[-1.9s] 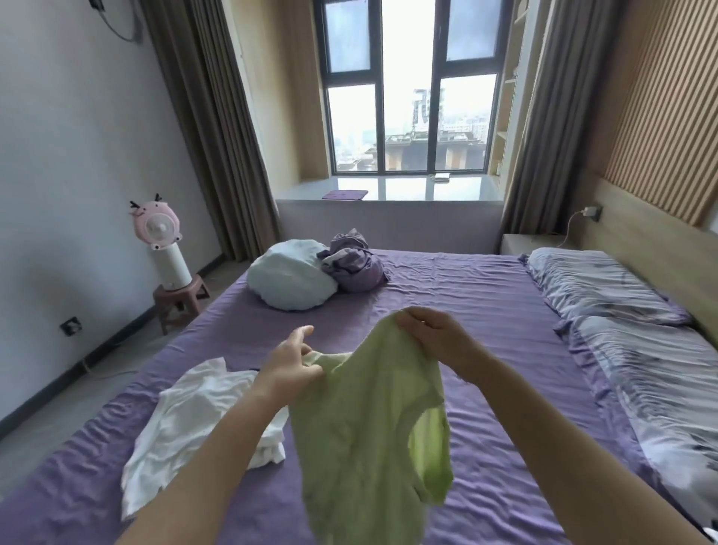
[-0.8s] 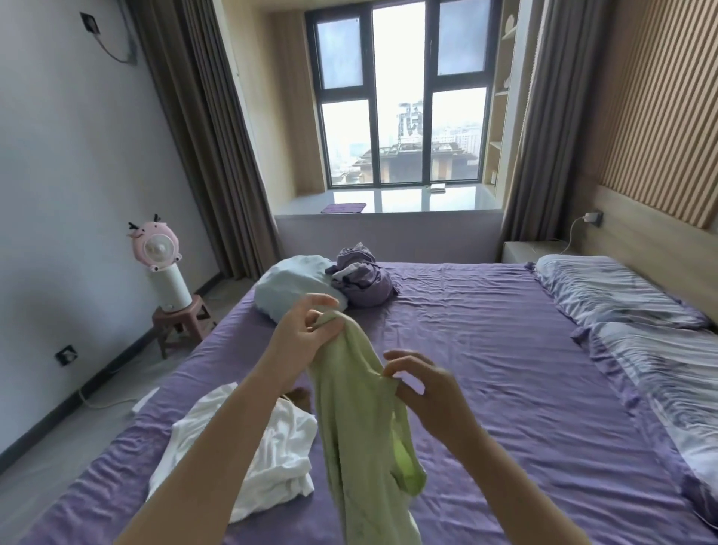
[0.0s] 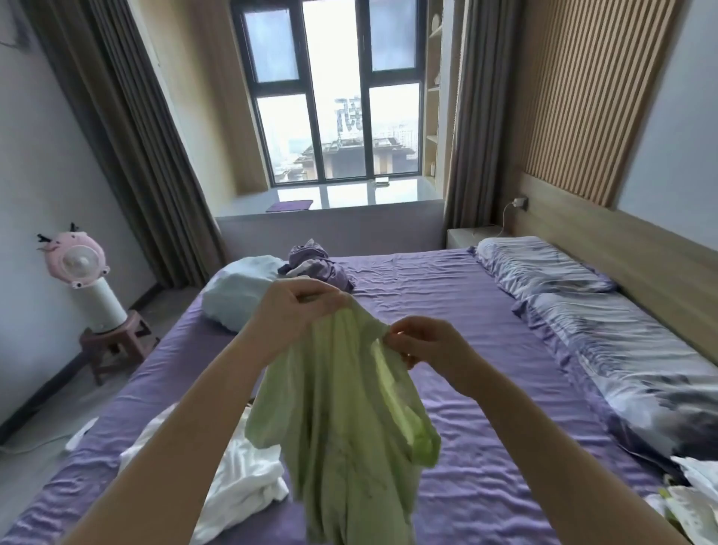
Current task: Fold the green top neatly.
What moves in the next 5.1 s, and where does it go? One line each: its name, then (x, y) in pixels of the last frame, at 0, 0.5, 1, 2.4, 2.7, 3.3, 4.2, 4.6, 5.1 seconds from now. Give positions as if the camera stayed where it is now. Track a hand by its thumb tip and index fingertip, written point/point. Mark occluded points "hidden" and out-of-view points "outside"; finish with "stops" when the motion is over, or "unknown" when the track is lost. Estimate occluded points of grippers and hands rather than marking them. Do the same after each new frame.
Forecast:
light green T-shirt: (346, 416) (349, 367) (385, 443) (436, 427) (437, 453) outside outside outside (407, 505)
left hand: (349, 299)/(348, 295) (345, 201)/(348, 204) (383, 360)/(383, 344) (308, 341)/(305, 339) (284, 328)/(283, 324) (253, 419)/(251, 416) (342, 523)/(338, 528) (342, 466)/(341, 467) (340, 409)/(336, 411)
right hand: (387, 342)/(385, 338) (398, 412)/(388, 374) (392, 356)/(398, 376) (521, 297)/(517, 296) (575, 297)/(560, 287) (694, 410)/(663, 381) (507, 510)/(505, 513) (472, 451)/(473, 454) (459, 410)/(458, 408)

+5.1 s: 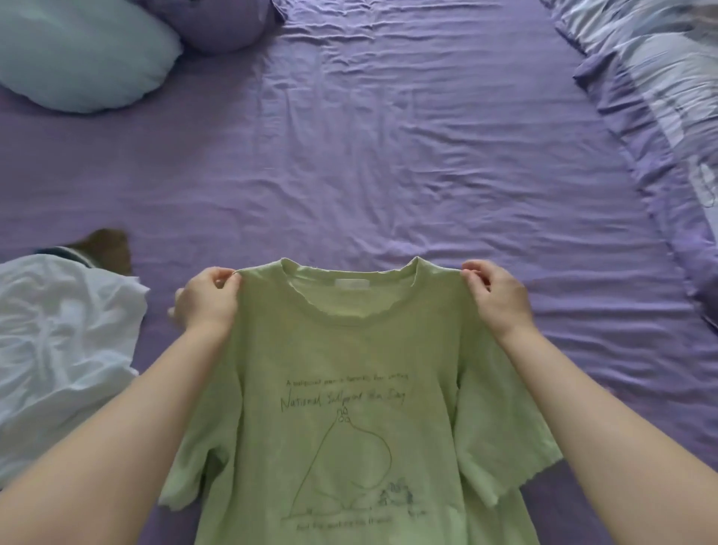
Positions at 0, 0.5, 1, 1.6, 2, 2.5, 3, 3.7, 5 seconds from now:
light green T-shirt: (350, 438) (338, 400) (401, 409) (357, 413) (352, 445) (325, 432) (312, 405) (304, 411) (357, 467)
left hand: (234, 272)/(230, 272) (438, 332)/(457, 320) (467, 284)/(470, 280) (452, 390)/(456, 352) (281, 400)/(283, 374) (212, 362)/(206, 357) (202, 362)/(188, 360) (85, 373)/(77, 353) outside/(192, 513)
right hand: (464, 274)/(462, 268) (524, 403)/(535, 391) (588, 370)/(598, 364) (529, 386)/(537, 349) (367, 401)/(369, 384) (230, 335)/(223, 311) (227, 303)/(220, 299) (234, 303)/(223, 287) (259, 544)/(258, 488)

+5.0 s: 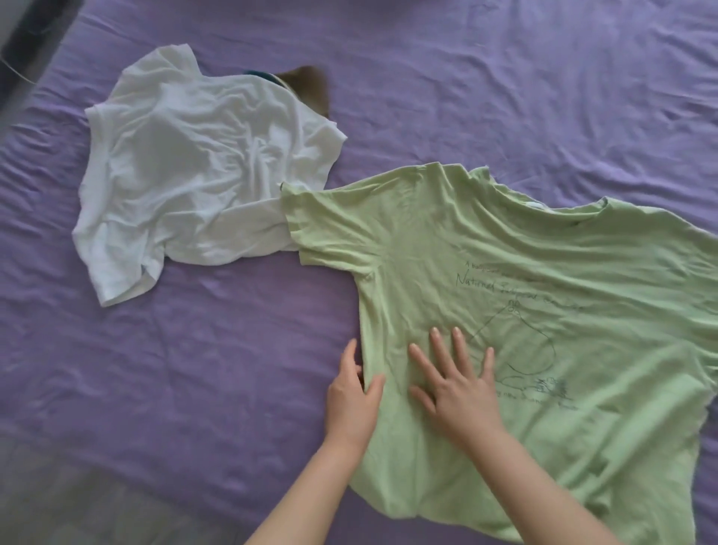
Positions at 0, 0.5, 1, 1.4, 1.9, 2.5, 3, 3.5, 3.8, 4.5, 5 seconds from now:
light green T-shirt: (527, 354) (538, 385) (535, 392) (527, 408) (519, 405) (552, 448) (559, 448) outside outside outside (557, 478)
left hand: (384, 373)/(357, 339) (366, 535)/(354, 509) (331, 479)/(322, 505) (320, 510)/(290, 462) outside outside/(610, 540) (529, 534)/(526, 531) outside outside outside outside
right hand: (410, 382)/(410, 343) (442, 489)/(449, 437) (468, 542)/(478, 485) outside/(617, 531) outside outside outside outside outside outside outside

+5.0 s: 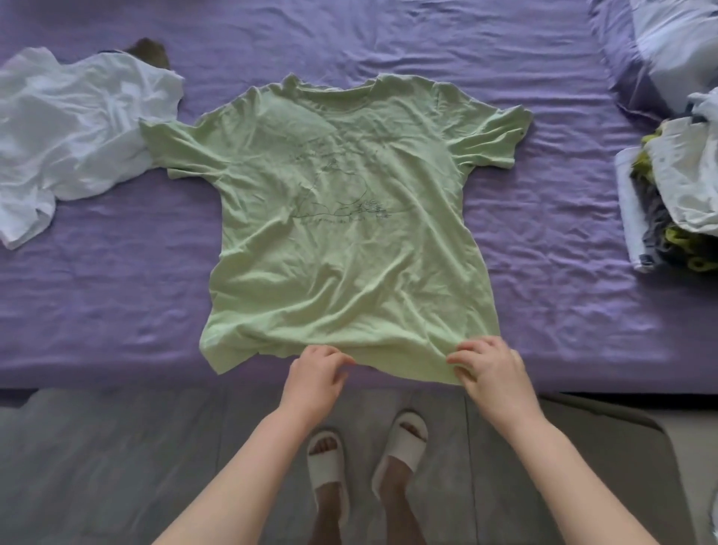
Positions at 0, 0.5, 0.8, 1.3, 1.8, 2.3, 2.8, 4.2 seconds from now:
light green T-shirt: (348, 222) (342, 224) (336, 228) (339, 231) (321, 238) (319, 239) (325, 237) (340, 237)
left hand: (344, 367)/(354, 354) (338, 353)/(343, 329) (331, 342)/(328, 338) (232, 338)/(205, 325) (235, 339)/(243, 331) (225, 342)/(228, 331) (213, 334)/(224, 342) (381, 375)/(396, 358)
right hand: (457, 377)/(447, 367) (385, 356)/(379, 348) (393, 349)/(388, 346) (338, 383)/(331, 360) (320, 355)/(318, 342) (301, 345)/(305, 313) (345, 352)/(338, 313) (461, 342)/(485, 311)

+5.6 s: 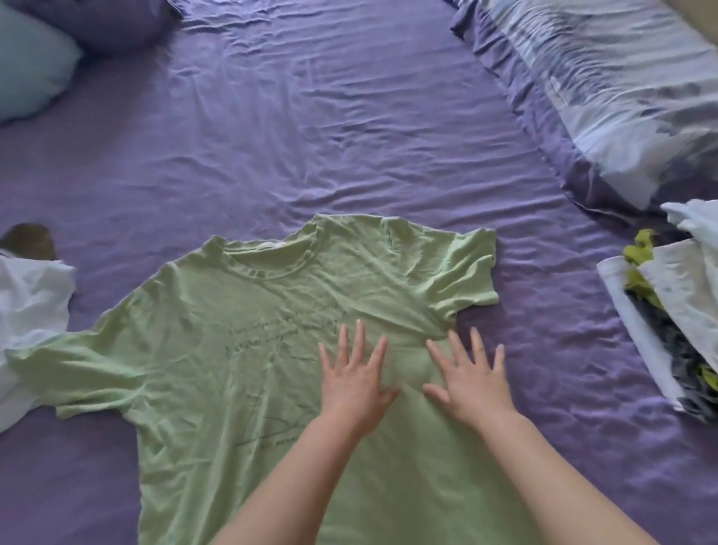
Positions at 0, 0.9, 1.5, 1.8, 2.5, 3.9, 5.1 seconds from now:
light green T-shirt: (303, 410) (328, 340) (320, 328) (302, 338) (301, 385) (173, 392) (169, 396)
left hand: (401, 381)/(384, 327) (402, 228)/(391, 212) (422, 251)/(414, 247) (393, 222)/(384, 228) (269, 349)/(273, 310) (18, 312)/(8, 320) (56, 392)/(26, 367)
right hand: (421, 380)/(428, 333) (468, 265)/(483, 257) (459, 240)/(464, 228) (391, 283)/(389, 244) (313, 332)/(321, 294) (34, 325)/(34, 317) (16, 306)/(12, 308)

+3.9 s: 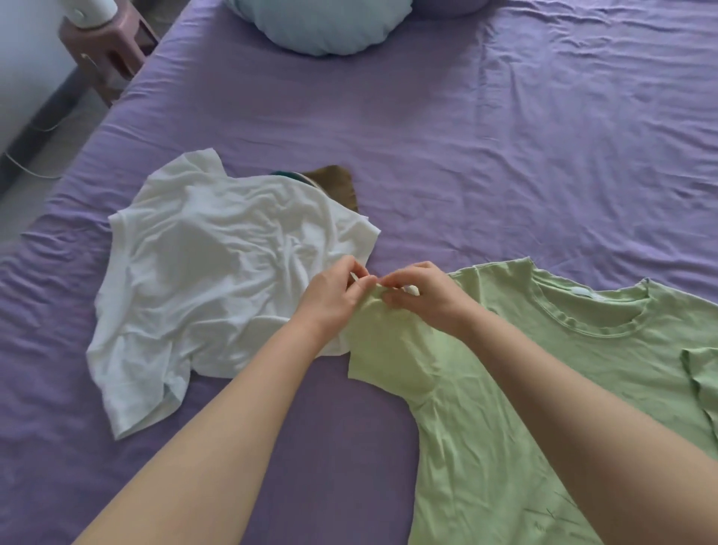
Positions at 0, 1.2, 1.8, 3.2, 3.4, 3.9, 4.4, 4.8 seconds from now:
light green T-shirt: (561, 461) (609, 488) (624, 487) outside outside outside outside outside
left hand: (375, 275)/(365, 280) (410, 383)/(403, 349) (535, 402)/(526, 380) outside outside outside outside outside
right hand: (382, 293)/(374, 281) (425, 287)/(420, 287) (546, 321)/(530, 308) outside outside outside outside outside

